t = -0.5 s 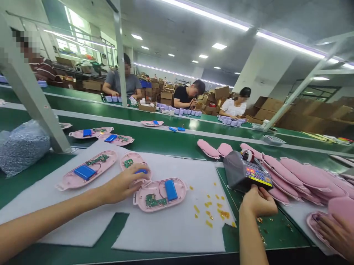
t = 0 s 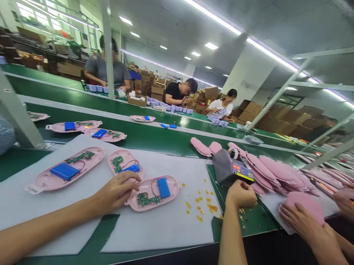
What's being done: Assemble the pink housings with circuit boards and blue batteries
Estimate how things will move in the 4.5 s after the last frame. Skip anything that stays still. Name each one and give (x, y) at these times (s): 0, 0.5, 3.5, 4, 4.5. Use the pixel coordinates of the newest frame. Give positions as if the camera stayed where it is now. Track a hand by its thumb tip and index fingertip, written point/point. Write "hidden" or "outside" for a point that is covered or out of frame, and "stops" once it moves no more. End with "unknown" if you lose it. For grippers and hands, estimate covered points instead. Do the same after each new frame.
pink housing base with circuit board and blue battery: (153, 193) (153, 192) hidden (182, 217) (162, 217)

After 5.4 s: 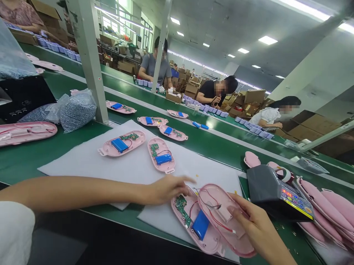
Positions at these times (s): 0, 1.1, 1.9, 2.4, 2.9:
pink housing cover with wires: (226, 219) (202, 200) (197, 190) (191, 188) (195, 190)
left hand: (188, 190)/(194, 187) (190, 200)/(190, 201) (188, 188)/(182, 173) (190, 184)/(187, 177) (191, 185)/(187, 181)

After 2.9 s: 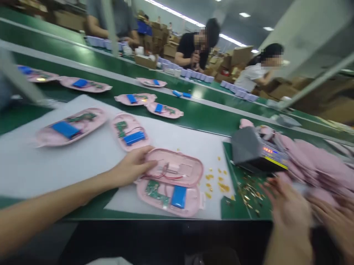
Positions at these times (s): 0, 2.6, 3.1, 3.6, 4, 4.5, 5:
pink housing cover with wires: (174, 167) (220, 124) stops
pink housing base with circuit board and blue battery: hidden hidden (189, 200) (176, 196) (163, 199) stops
pink housing cover with wires: hidden hidden hidden (245, 253) (178, 182) (169, 167) (173, 167)
right hand: (280, 179)/(263, 174) outside unknown

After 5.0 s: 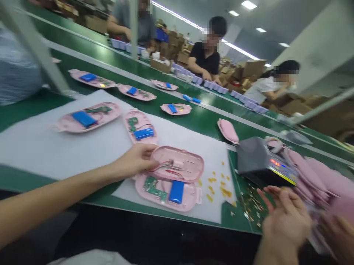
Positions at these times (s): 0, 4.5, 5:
pink housing cover with wires: (176, 164) (213, 122) (213, 122)
pink housing base with circuit board and blue battery: hidden (169, 191) (162, 192)
left hand: (161, 168)/(164, 158) (169, 182)/(160, 174) (149, 172)/(150, 174)

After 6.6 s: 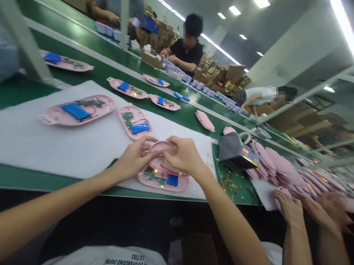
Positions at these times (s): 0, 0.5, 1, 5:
pink housing cover with wires: (165, 155) hidden hidden (219, 132)
right hand: (164, 152)/(164, 148) (252, 168)/(241, 172) (238, 166)/(235, 168) (214, 182)/(207, 177)

